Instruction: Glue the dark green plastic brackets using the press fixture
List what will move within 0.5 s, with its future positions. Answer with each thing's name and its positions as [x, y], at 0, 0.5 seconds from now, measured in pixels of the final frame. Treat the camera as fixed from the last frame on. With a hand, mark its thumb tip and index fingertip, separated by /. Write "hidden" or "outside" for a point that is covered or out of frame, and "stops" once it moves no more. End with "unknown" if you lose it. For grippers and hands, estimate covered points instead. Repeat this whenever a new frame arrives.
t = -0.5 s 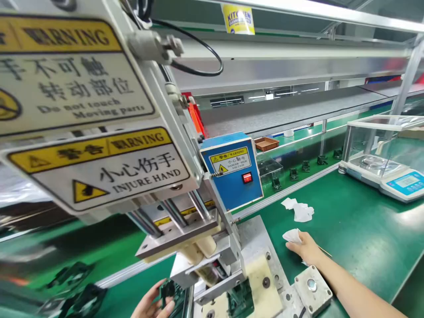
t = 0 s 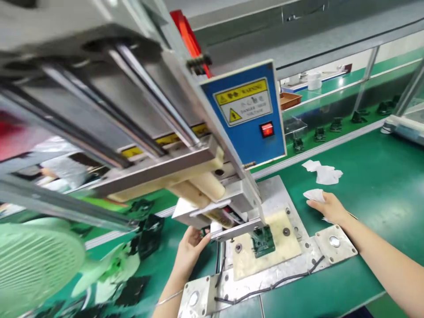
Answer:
white wiping tissue: [314, 195] [288, 220]
dark green plastic bracket: [205, 232] [211, 223]
right hand: [307, 201]/[310, 201] [276, 259]/[288, 233]

